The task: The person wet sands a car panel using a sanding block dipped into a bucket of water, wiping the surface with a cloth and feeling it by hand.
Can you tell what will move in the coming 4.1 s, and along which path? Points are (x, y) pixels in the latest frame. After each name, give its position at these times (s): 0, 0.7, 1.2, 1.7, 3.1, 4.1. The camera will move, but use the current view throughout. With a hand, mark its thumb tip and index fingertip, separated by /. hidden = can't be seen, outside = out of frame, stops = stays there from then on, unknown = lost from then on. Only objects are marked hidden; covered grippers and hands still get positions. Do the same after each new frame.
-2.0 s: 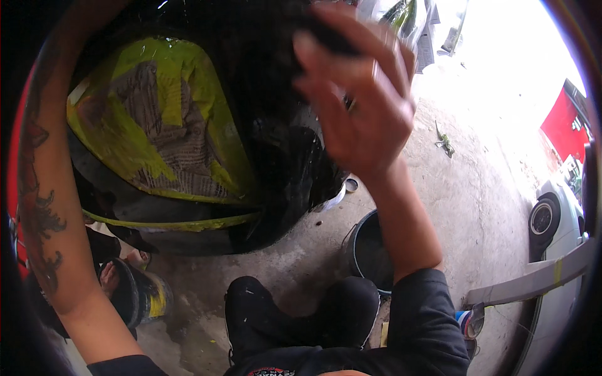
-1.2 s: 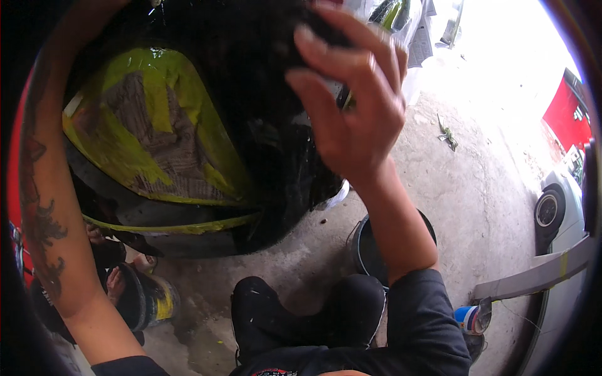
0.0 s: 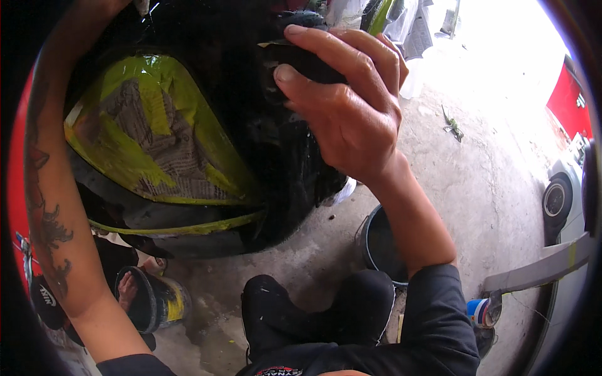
black sanding block: (306, 64) (290, 25) (312, 39) (305, 66) (280, 65) (332, 23)
right hand: (288, 86)/(277, 71) (269, 36)/(263, 6) (285, 69)/(289, 41) (287, 86)/(296, 54) (260, 91)/(248, 65) (339, 56)/(247, 8)

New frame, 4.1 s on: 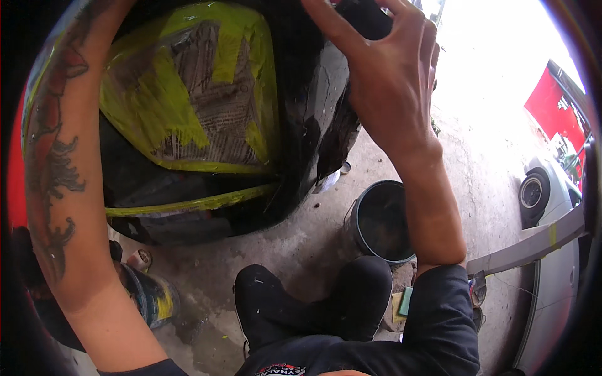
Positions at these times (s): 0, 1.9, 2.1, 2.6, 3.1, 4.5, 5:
black sanding block: (365, 19) (339, 31) (326, 64) (327, 46) (330, 41) (302, 17) (294, 7)
right hand: (359, 45)/outside (293, 30)/outside (296, 62)/(310, 33) (285, 50)/(298, 18) (299, 37)/(320, 9) (280, 40)/(286, 9) (276, 23)/outside

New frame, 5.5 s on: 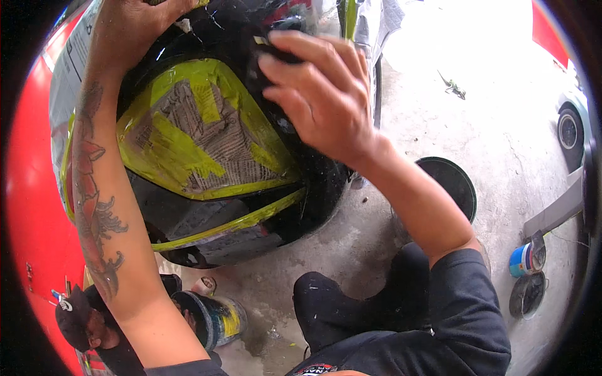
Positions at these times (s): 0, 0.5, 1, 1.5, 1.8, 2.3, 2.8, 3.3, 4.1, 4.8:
black sanding block: (280, 60) (284, 69) (282, 77) (282, 74) (285, 80) (271, 69) (359, 78) (347, 63) (334, 19) (336, 41)
green cloth: (196, 3) outside outside (184, 0) outside outside outside outside outside outside
left hand: outside outside outside outside outside outside outside (194, 2)/outside outside outside
right hand: (269, 91)/(265, 68) (264, 77)/(277, 50) (265, 86)/(281, 61) (269, 92)/(275, 68) (275, 102)/(274, 80) (274, 92)/(266, 80) (340, 87)/(358, 62) (332, 62)/(345, 47) (323, 18)/(331, 6) (328, 39)/(340, 17)

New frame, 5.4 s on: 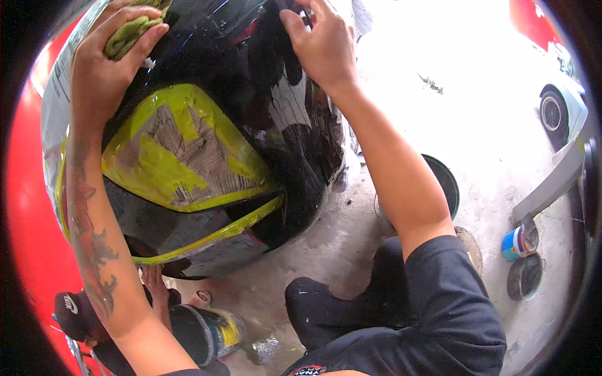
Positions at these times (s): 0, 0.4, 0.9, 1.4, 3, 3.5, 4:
black sanding block: (299, 13) (372, 177) (402, 207) (400, 203) (405, 212) (390, 195) (337, 112)
green cloth: (134, 30) (174, 40) (221, 57) (261, 75) (235, 181) hidden hidden
left hand: (150, 25)/(147, 7) (177, 9)/outside (312, 29)/(306, 22) (308, 96)/(306, 81) (292, 149)/(255, 74) unknown
right hand: (286, 17)/(297, 1) (369, 159)/(370, 145) (405, 186)/(404, 178) (399, 185)/(399, 178) (399, 199)/(399, 190) (388, 177)/(390, 165) (331, 89)/(335, 71)

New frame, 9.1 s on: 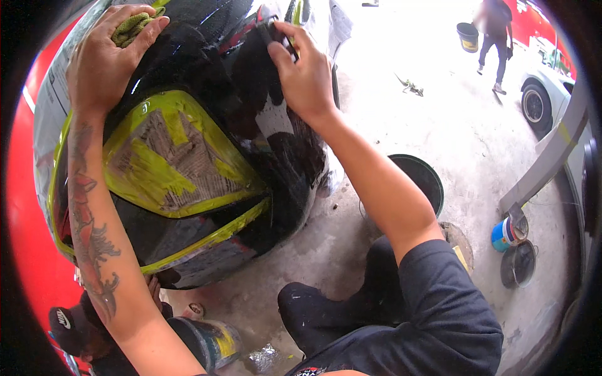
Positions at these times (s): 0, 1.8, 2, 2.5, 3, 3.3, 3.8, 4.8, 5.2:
black sanding block: (282, 41) (267, 92) (251, 66) (248, 70) (256, 57) (271, 91) (255, 63) (273, 57) (286, 53)
green cloth: (134, 27) (127, 34) (126, 36) hidden hidden hidden hidden (144, 10) (161, 3)
left hand: (155, 20)/(146, 7) (171, 15)/(155, 9) (163, 20)/(150, 16) (170, 17)/(154, 11) (179, 14)/(163, 7) (149, 18)/(138, 14) (168, 17)/(154, 11) (150, 14)/(142, 20) (164, 7)/(161, 14)
right hand: (271, 41)/(282, 20) (256, 97)/(257, 68) (246, 82)/(245, 53) (247, 81)/(239, 55) (252, 64)/(246, 34) (262, 98)/(259, 71) (244, 75)/(240, 45) (274, 67)/(276, 41) (282, 63)/(287, 37)

